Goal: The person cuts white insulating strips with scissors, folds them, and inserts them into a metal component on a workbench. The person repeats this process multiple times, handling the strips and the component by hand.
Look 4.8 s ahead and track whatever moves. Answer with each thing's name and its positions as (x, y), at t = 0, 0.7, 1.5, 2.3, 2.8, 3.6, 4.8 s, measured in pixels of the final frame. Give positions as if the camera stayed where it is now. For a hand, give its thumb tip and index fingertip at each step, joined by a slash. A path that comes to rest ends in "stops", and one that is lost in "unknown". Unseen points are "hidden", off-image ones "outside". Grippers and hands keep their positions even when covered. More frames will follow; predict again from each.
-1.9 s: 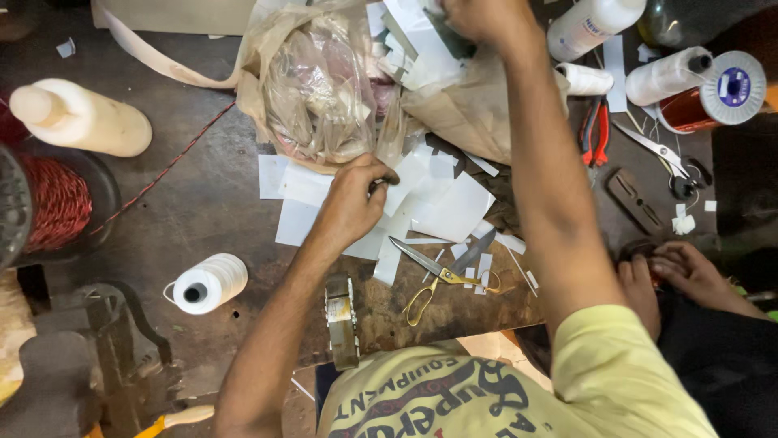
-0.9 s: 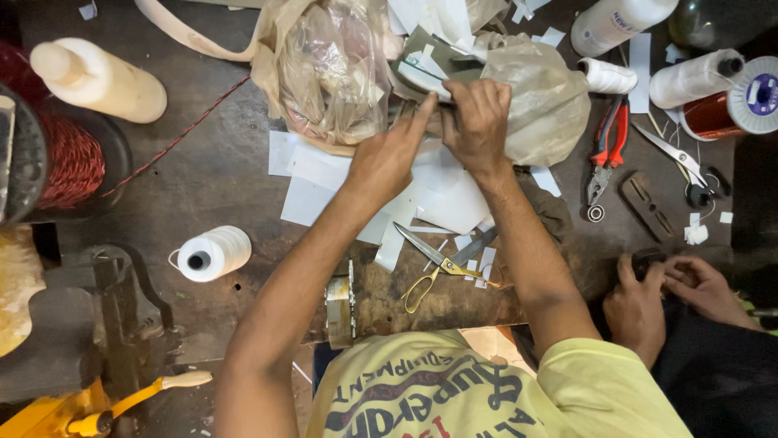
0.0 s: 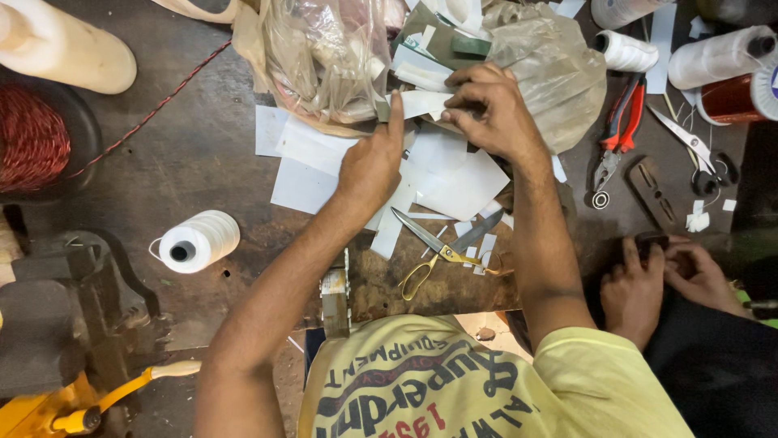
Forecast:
long white insulating strip: hidden (492, 41) (377, 316) (347, 370) (347, 375) hidden (350, 397)
left hand: (384, 159)/(388, 91) (371, 163)/(381, 103) (318, 306)/(312, 274) (318, 363)/(321, 347) (323, 373)/(321, 363) (324, 387)/(328, 375) (326, 382)/(323, 376)
right hand: (444, 119)/(449, 106) (512, 28)/(507, 23) (399, 304)/(396, 288) (352, 341)/(350, 331) (357, 356)/(357, 348) (350, 378)/(353, 370) (354, 373)/(343, 369)

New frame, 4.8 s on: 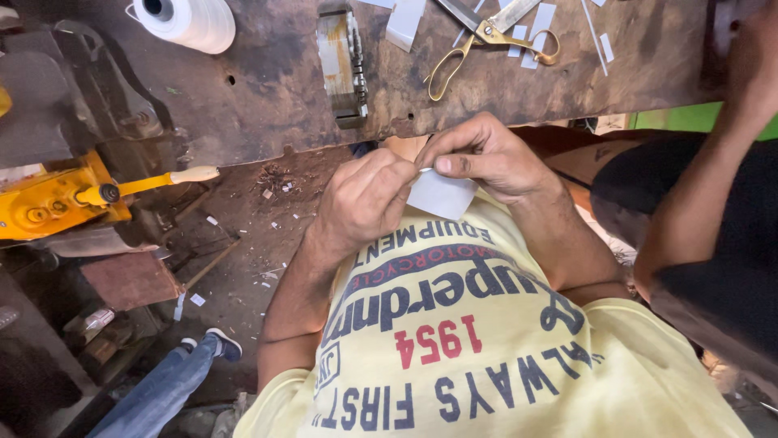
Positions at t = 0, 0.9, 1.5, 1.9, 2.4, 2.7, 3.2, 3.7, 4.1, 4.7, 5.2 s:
long white insulating strip: (440, 195) (430, 189) (423, 186) (411, 179) (412, 179) (416, 181) (417, 180) (416, 174) (410, 171) (411, 171) (411, 164)
left hand: (410, 178)/(410, 169) (408, 176)/(404, 168) (398, 172)/(394, 165) (397, 169)/(400, 160) (393, 166)/(399, 156) (395, 169)/(395, 160) (393, 170)/(393, 162) (397, 168)/(399, 159) (399, 164)/(404, 154) (395, 159)/(401, 149) (393, 160)/(400, 147)
right hand: (442, 168)/(426, 164) (424, 171)/(421, 163) (422, 173)/(415, 163) (417, 169)/(414, 159) (415, 168)/(411, 160) (423, 168)/(413, 159) (424, 165)/(418, 155) (429, 162)/(420, 152) (422, 158)/(419, 152) stops

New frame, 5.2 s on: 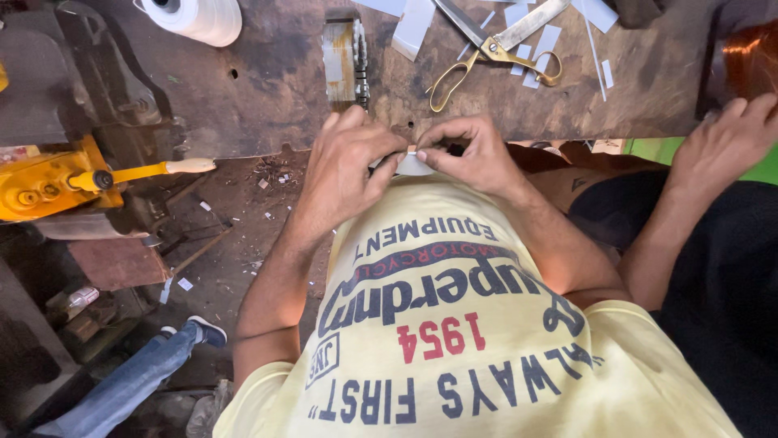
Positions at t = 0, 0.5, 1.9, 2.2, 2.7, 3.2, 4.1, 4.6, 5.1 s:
long white insulating strip: (413, 164) (414, 164) (415, 164) (416, 166) (413, 165) (417, 161) (433, 131) (443, 113) (434, 116)
left hand: (397, 159)/(404, 146) (397, 159)/(403, 147) (401, 166)/(406, 148) (405, 162)/(408, 146) (406, 163)/(409, 146) (411, 164)/(411, 149) (433, 137)/(430, 118) (372, 132)/(365, 117) (419, 129)/(412, 125)
right hand: (423, 156)/(420, 150) (424, 158)/(421, 148) (429, 156)/(426, 148) (429, 156)/(424, 147) (426, 157)/(424, 149) (431, 152)/(430, 148) (452, 122)/(450, 114) (506, 95)/(503, 85) (458, 117)/(460, 107)

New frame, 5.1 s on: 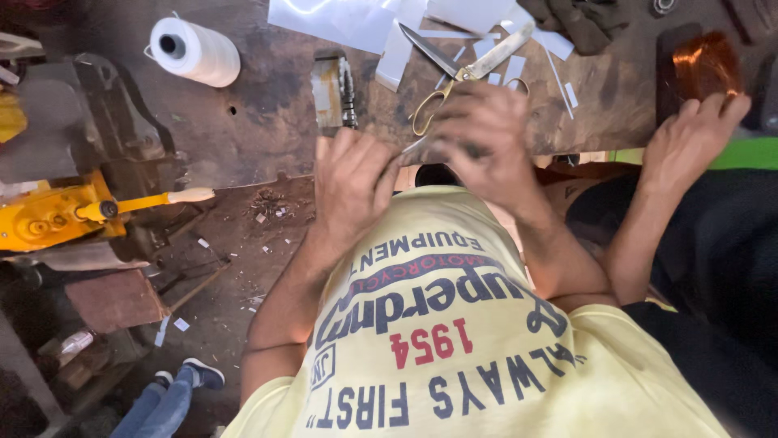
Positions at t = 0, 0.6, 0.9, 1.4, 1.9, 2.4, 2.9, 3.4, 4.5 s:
gold-handled scissors: (462, 75) (462, 75) (462, 75) (462, 75) (462, 75) (462, 75) (462, 75) (462, 100) (488, 141)
long white insulating strip: (415, 147) (423, 141) (430, 79) (452, 88) (447, 92) (450, 93) (405, 83) (371, 70) (342, 51)
small white insulating piece: hidden hidden hidden (372, 125) (405, 126) (423, 138) (416, 132) (392, 125) (366, 110)
left hand: (401, 159)/(395, 156) (370, 177)/(366, 174) (370, 110)/(371, 112) (372, 138)/(357, 102) (397, 148)/(405, 141) (410, 148)/(409, 118) (404, 144)/(399, 124) (381, 136)/(372, 118) (353, 123)/(341, 102)
right hand: (436, 147)/(436, 138) (490, 104)/(483, 96) (451, 130)/(449, 92) (440, 121)/(443, 90) (438, 127)/(435, 99) (437, 135)/(434, 104) (440, 103)/(442, 54) (454, 134)/(465, 90) (736, 47)/(769, 7)

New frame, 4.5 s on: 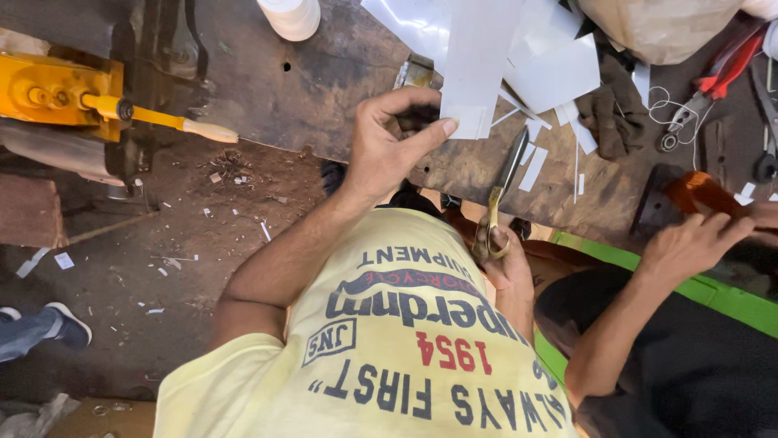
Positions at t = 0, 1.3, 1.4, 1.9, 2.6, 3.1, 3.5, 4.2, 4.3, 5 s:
gold-handled scissors: (496, 197) (486, 181) (478, 179) (475, 175) (478, 180) (506, 179) (504, 176) (498, 171) (495, 171) (512, 161)
long white insulating strip: (477, 63) (487, 67) (479, 69) (477, 73) (484, 82) (515, 71) (520, 45) (533, 20) (540, 20) (557, 49)
small white insulating piece: (466, 122) (475, 110) (469, 110) (467, 112) (473, 118) (430, 133) (459, 109) (519, 59) (520, 57) (529, 91)
left hand: (448, 127)/(447, 104) (458, 115)/(456, 93) (453, 115)/(452, 93) (454, 117)/(450, 94) (461, 122)/(457, 97) (431, 122)/(445, 95) (476, 115)/(491, 81) (502, 65)/(489, 40) (502, 65)/(493, 46) (511, 96)/(503, 82)
right hand: (711, 215)/(743, 198) (547, 210)/(548, 195) (488, 245)/(468, 219) (482, 242)/(467, 218) (454, 222)/(465, 223) (474, 223)/(480, 223) (472, 222)/(477, 224) (465, 210)/(473, 215) (468, 211)/(474, 216) (485, 213)/(485, 196)

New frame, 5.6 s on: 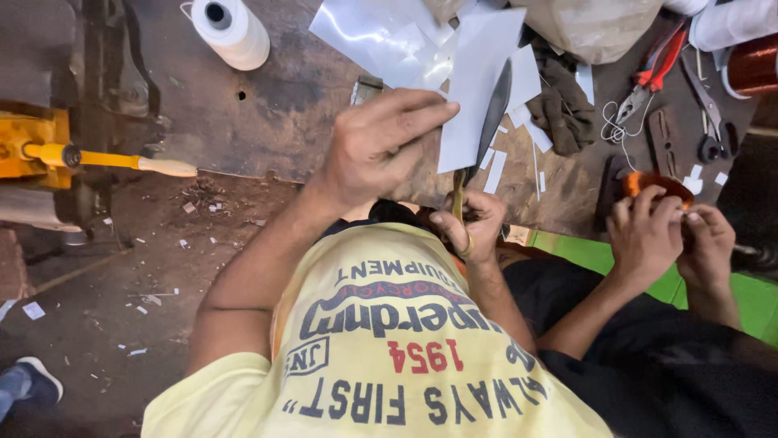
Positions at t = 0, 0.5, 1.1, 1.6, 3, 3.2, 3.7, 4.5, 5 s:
gold-handled scissors: (462, 176) (444, 174) (450, 178) (449, 167) (475, 127) stops
long white insulating strip: (479, 88) (460, 60) (478, 58) (469, 80) (434, 224) (434, 227) (436, 238) (427, 228) (416, 234)
left hand: (434, 129)/(448, 99) (450, 87)/(431, 76) (459, 85)/(446, 74) (457, 100)/(439, 90) (418, 190)/(420, 183) (421, 193)/(423, 189) (426, 222)/(427, 211) (420, 223)/(422, 213) (408, 222)/(410, 215)
right hand: (435, 212)/(446, 215) (420, 214)/(429, 216) (425, 210)/(432, 212) (419, 200)/(432, 202) (430, 196)/(429, 184) (430, 200)/(428, 193) (430, 221)/(431, 213) (426, 222)/(430, 213) (417, 228)/(414, 219)

